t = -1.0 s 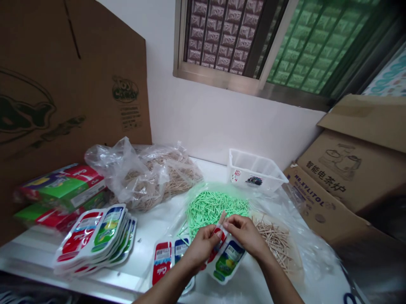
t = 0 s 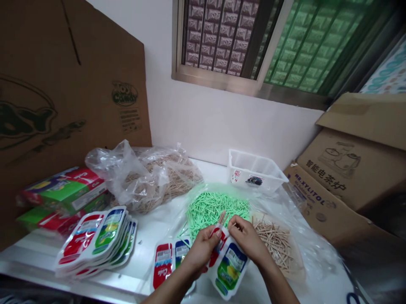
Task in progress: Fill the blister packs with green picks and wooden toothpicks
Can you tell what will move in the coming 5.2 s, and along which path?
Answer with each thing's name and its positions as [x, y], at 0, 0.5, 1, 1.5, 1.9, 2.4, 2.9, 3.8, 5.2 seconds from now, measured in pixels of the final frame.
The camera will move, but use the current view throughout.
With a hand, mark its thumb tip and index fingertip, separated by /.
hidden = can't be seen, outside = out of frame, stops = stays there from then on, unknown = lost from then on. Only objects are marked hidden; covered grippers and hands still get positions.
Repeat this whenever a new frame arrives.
red and green twin candy pouch: [224, 261] [225, 262] [224, 264] [224, 263] [224, 264] [224, 255] [213, 234] [122, 238] [90, 238]
left hand: [225, 229]/[227, 236] [224, 229]/[227, 238] [224, 232]/[227, 240] [224, 232]/[229, 239] [223, 233]/[226, 243] [223, 235]/[223, 243] [208, 231]/[211, 232] [116, 225]/[115, 213] [162, 256]/[163, 257]
right hand: [229, 226]/[229, 230] [226, 223]/[226, 229] [224, 221]/[223, 226] [229, 227]/[225, 219] [228, 219]/[225, 221] [227, 221]/[223, 223] [245, 211]/[240, 209] [147, 223]/[153, 229] [189, 243]/[189, 246]

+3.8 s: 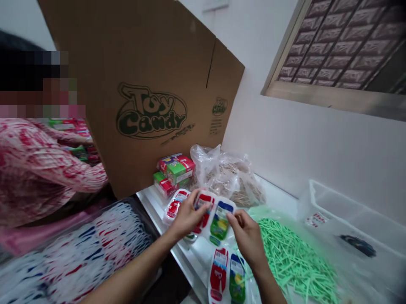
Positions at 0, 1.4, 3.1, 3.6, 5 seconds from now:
red and green twin candy pouch: [213, 217] [188, 202] stops
red and green twin candy pouch: [228, 276] [231, 273] [234, 255] [241, 243] [288, 235]
left hand: [210, 205]/[208, 194] [226, 251]/[225, 252] [240, 237]/[236, 240] [245, 227]/[240, 231] [280, 228]/[284, 233]
right hand: [229, 215]/[231, 223] [247, 256]/[247, 259] unknown

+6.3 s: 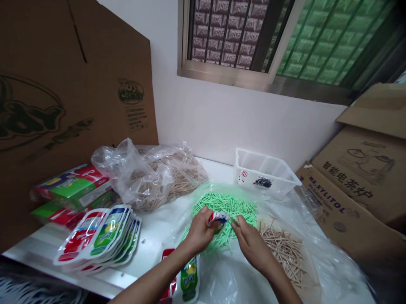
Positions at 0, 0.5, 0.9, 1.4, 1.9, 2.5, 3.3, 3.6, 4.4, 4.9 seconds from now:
red and green twin candy pouch: [217, 221] [216, 225] [215, 228] [218, 239] [212, 249] [211, 250] [212, 254] [213, 256] stops
small bunch of green picks: [231, 220] [231, 222] [229, 231] [231, 224] [229, 225] [223, 221] stops
right hand: [233, 226]/[234, 231] [235, 228]/[237, 233] [233, 238]/[234, 238] [231, 229]/[228, 227] [232, 215]/[232, 219] [225, 218]/[224, 225] [229, 225]/[228, 226] [225, 220]/[224, 220] [224, 219]/[222, 223] [228, 223]/[226, 216]

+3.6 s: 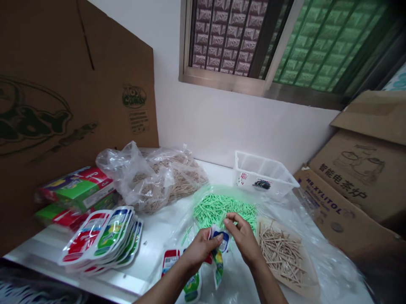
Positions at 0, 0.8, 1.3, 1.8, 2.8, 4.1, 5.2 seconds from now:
red and green twin candy pouch: [215, 254] [215, 257] [215, 257] [218, 252] [227, 243] [217, 237] [235, 223]
left hand: [225, 236]/[225, 241] [226, 238]/[228, 245] [224, 239]/[227, 245] [229, 249]/[226, 232] [229, 231]/[231, 234] [216, 223]/[219, 224] [235, 213]/[236, 217]
right hand: [227, 220]/[225, 220] [225, 219]/[224, 223] [230, 222]/[227, 215] [231, 231]/[223, 226] [271, 230]/[274, 226] [282, 242]/[276, 234] [285, 222]/[281, 227]

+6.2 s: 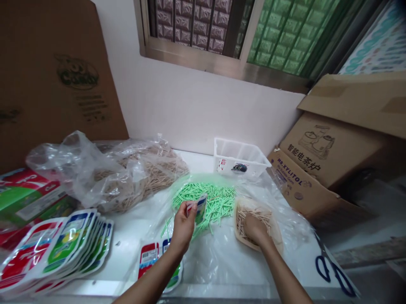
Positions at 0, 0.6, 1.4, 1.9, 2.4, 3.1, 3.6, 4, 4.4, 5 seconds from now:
red and green twin candy pouch: [197, 209] [205, 212] [205, 231] [200, 225] [199, 229] [197, 261] [194, 265] [195, 266] [196, 270] [200, 270]
small bunch of tan toothpicks: [232, 224] [243, 218] [214, 217] [209, 222] [209, 225] [200, 217] [199, 218] [197, 218] [200, 220] hidden
left hand: [197, 204]/[197, 206] [204, 204]/[205, 208] [208, 218]/[210, 226] [205, 225]/[205, 225] [204, 228]/[208, 227] [202, 223]/[207, 232] [202, 226]/[206, 233] [202, 226]/[206, 234] [203, 229]/[210, 236] [205, 231]/[213, 238]
right hand: [244, 222]/[245, 224] [244, 210]/[243, 212] [218, 225]/[218, 228] [216, 229]/[214, 231] [217, 230]/[218, 232] [203, 218]/[202, 223] [207, 221]/[205, 225] stops

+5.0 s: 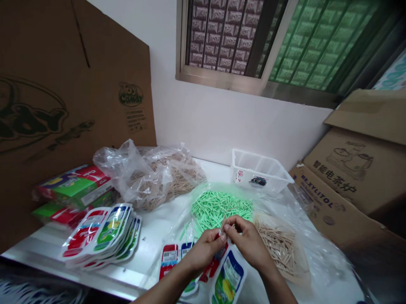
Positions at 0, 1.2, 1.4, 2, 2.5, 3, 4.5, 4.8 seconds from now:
red and green twin candy pouch: [223, 272] [207, 231] [190, 232] [99, 237] [99, 231] stops
red and green twin candy pouch: [180, 269] [180, 269] [180, 269] [180, 269] [185, 274] [174, 269] [173, 223] [206, 195]
left hand: [229, 234]/[236, 244] [206, 242]/[205, 206] [189, 230]/[190, 226] [98, 223]/[91, 202] [166, 256]/[158, 258] unknown
right hand: [227, 226]/[225, 229] [223, 229]/[214, 224] [205, 229]/[198, 226] [114, 225]/[120, 220] [182, 240]/[183, 247] [192, 256]/[184, 241] [215, 222]/[218, 224] [225, 218]/[222, 219]

